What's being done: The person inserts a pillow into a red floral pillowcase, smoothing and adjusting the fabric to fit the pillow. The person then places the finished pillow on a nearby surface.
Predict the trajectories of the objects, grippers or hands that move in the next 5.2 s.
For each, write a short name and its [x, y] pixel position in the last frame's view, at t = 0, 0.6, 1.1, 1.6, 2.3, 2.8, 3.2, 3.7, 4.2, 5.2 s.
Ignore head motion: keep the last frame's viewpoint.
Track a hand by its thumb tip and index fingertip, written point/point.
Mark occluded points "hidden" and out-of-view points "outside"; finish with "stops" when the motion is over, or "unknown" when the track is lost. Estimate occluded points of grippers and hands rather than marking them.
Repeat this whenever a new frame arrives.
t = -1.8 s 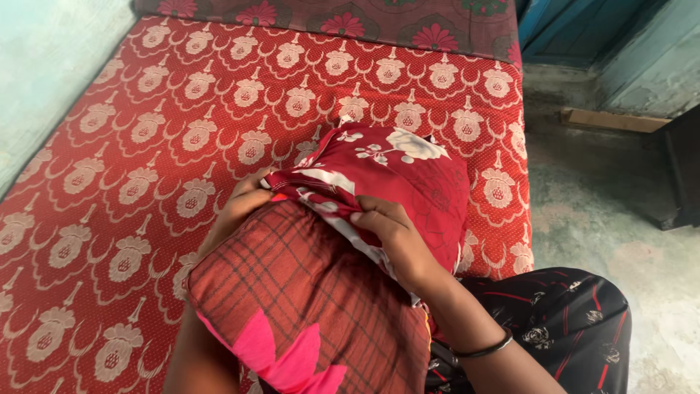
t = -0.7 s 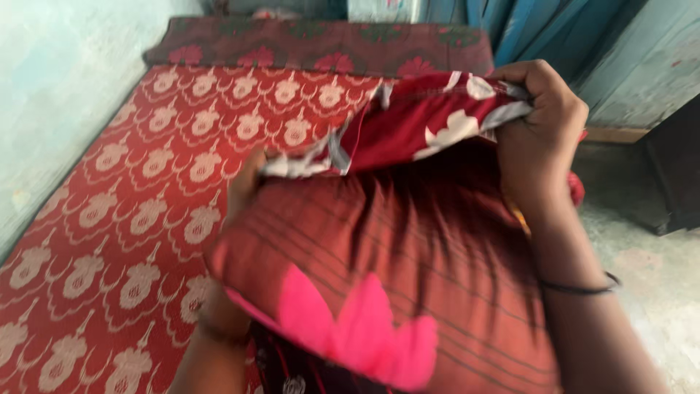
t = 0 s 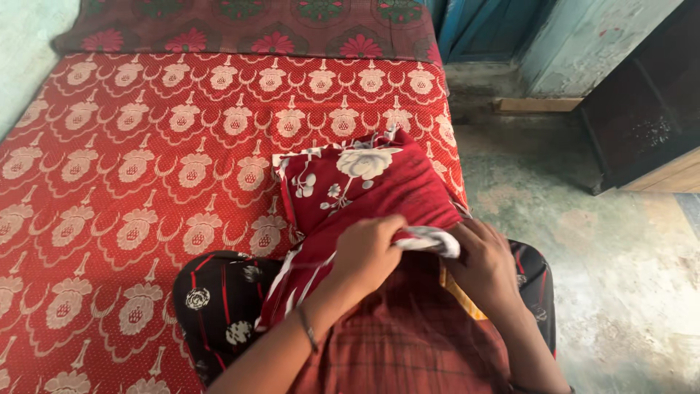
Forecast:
red floral pillowcase: [366, 197] [387, 128] [389, 137] [377, 138] [372, 145] [372, 144] [360, 143] [362, 168] [378, 141] [422, 200]
brown plaid pillow: [410, 328] [471, 274] [407, 299] [394, 298] [387, 309] [392, 307] [407, 315] [413, 313] [428, 284] [538, 325]
left hand: [398, 243]/[401, 233] [329, 220]/[302, 207] [363, 189]/[354, 141] [349, 195]/[334, 168] [330, 213]/[326, 180] [350, 201]/[327, 190] [363, 211]/[348, 201] [386, 250]/[369, 246] [379, 204]/[370, 183] [470, 318]/[475, 295]
right hand: [451, 260]/[450, 235] [461, 135]/[446, 103] [376, 177]/[382, 157] [381, 197]/[387, 187] [365, 213]/[370, 190] [373, 210]/[375, 205] [388, 225]/[376, 212] [442, 271]/[436, 261] [421, 214]/[429, 191] [443, 118]/[459, 96]

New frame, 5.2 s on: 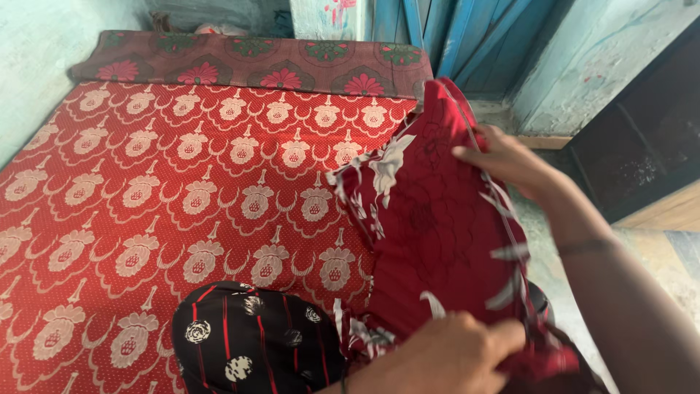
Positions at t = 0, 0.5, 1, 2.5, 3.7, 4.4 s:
red floral pillowcase: [437, 235] [446, 252] [463, 249] [367, 231] [357, 239] [358, 243]
left hand: [497, 369]/[500, 342] [454, 173]/[443, 167] [457, 147]/[462, 142] [311, 159]/[310, 173] [288, 164]/[282, 159] [288, 165]/[284, 161]
right hand: [458, 152]/[471, 130] [459, 136]/[474, 130] [482, 140]/[490, 140] [328, 155]/[321, 142] [307, 158]/[302, 151] [315, 155]/[310, 148]

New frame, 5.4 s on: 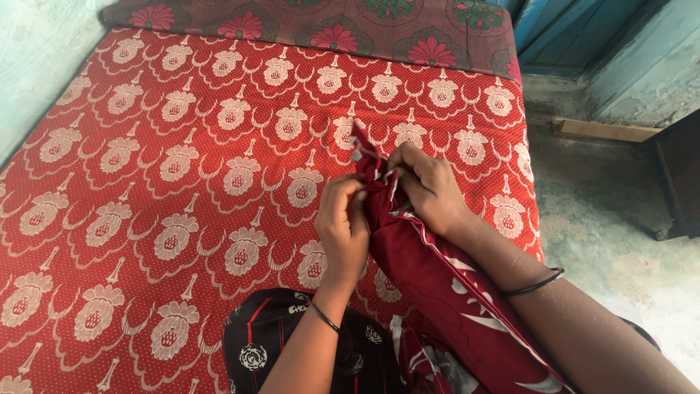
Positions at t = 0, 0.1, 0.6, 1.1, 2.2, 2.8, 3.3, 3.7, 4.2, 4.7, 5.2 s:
red floral pillowcase: [448, 290] [448, 289] [453, 297] [475, 288] [479, 282] [484, 292] [484, 300] [467, 289] [463, 286] [457, 284] [451, 268]
left hand: [359, 192]/[360, 186] [361, 192]/[360, 193] [373, 197]/[373, 197] [387, 186]/[390, 155] [386, 165]/[390, 162] [400, 185]/[403, 162] [407, 195]/[412, 180] [387, 175]/[397, 163] [383, 167]/[384, 167] [373, 160]/[369, 167] [373, 160]/[373, 159]
right hand: [401, 173]/[395, 167] [401, 176]/[396, 172] [422, 190]/[417, 195] [416, 187]/[418, 167] [437, 163]/[439, 151] [429, 172]/[440, 160] [425, 185]/[420, 162] [430, 163]/[441, 145] [415, 157]/[419, 151] [414, 158]/[417, 158] [396, 139]/[397, 133]

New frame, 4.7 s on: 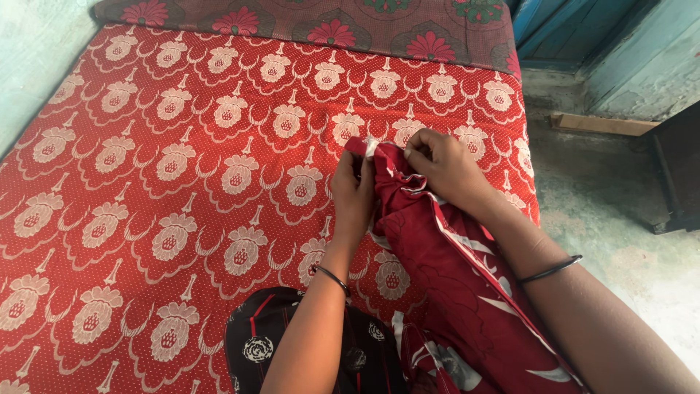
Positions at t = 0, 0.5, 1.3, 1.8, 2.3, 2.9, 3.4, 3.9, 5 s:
red floral pillowcase: [454, 279] [448, 264] [446, 273] [450, 278] [446, 276] [448, 275] [456, 279] [475, 282] [483, 281]
left hand: [369, 157]/[365, 165] [369, 158]/[369, 156] [362, 162]/[368, 156] [368, 166]/[369, 163] [367, 169]/[363, 168] [362, 170]/[366, 158] [388, 185]/[381, 170] [395, 187]/[391, 185] [410, 195]/[419, 186]
right hand: [410, 154]/[413, 155] [391, 136]/[392, 130] [393, 144]/[398, 139] [392, 148]/[395, 143] [384, 153]/[388, 148] [391, 151]/[403, 155] [406, 151]/[417, 155] [442, 186]/[434, 172] [431, 176]/[453, 143]

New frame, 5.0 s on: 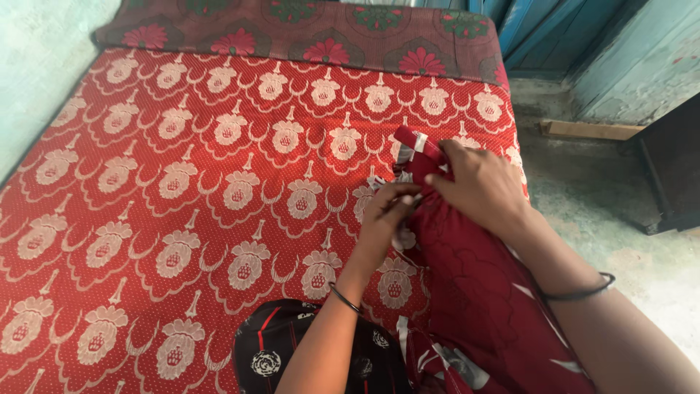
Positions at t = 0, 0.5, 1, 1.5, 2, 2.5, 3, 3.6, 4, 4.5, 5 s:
red floral pillowcase: [481, 285] [518, 196] [450, 188] [468, 283] [465, 307] [470, 330] [425, 291] [402, 264] [404, 264] [406, 271] [412, 286]
brown plaid pillow: hidden hidden hidden hidden hidden outside [621, 365] hidden hidden hidden [609, 356]
left hand: [407, 202]/[415, 194] [308, 139]/[310, 148] [435, 187]/[329, 100] [430, 204]/[410, 172] [405, 179]/[420, 187] [399, 190]/[414, 201] [377, 179]/[389, 181] [351, 171]/[349, 149] [345, 169]/[347, 164] [353, 191]/[352, 184] [342, 203]/[343, 199]
right hand: [426, 183]/[446, 151] [662, 58]/[654, 35] [522, 58]/[529, 25] [463, 174]/[480, 153] [473, 192]/[476, 181] [469, 235]/[476, 221] [402, 193]/[417, 159] [384, 154]/[375, 145] [387, 166]/[378, 152] [373, 187]/[369, 181] [372, 216]/[361, 202]

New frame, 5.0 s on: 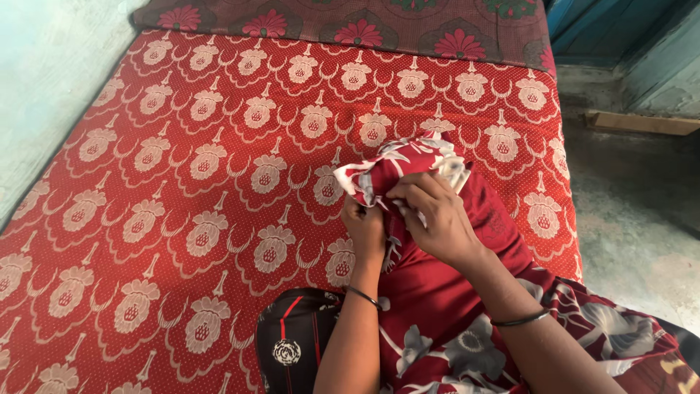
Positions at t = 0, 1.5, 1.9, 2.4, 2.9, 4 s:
red floral pillowcase: [443, 285] [441, 263] [430, 251] [430, 242] [436, 236] [450, 257]
left hand: [372, 196]/[374, 192] [376, 182]/[364, 171] [338, 159]/[342, 166] [334, 170]/[309, 159] [405, 172]/[408, 170] [486, 190]/[479, 177]
right hand: [405, 211]/[395, 197] [408, 177]/[404, 170] [469, 159]/[468, 145] [482, 164]/[484, 156] [456, 158]/[457, 156] [496, 188]/[492, 181]

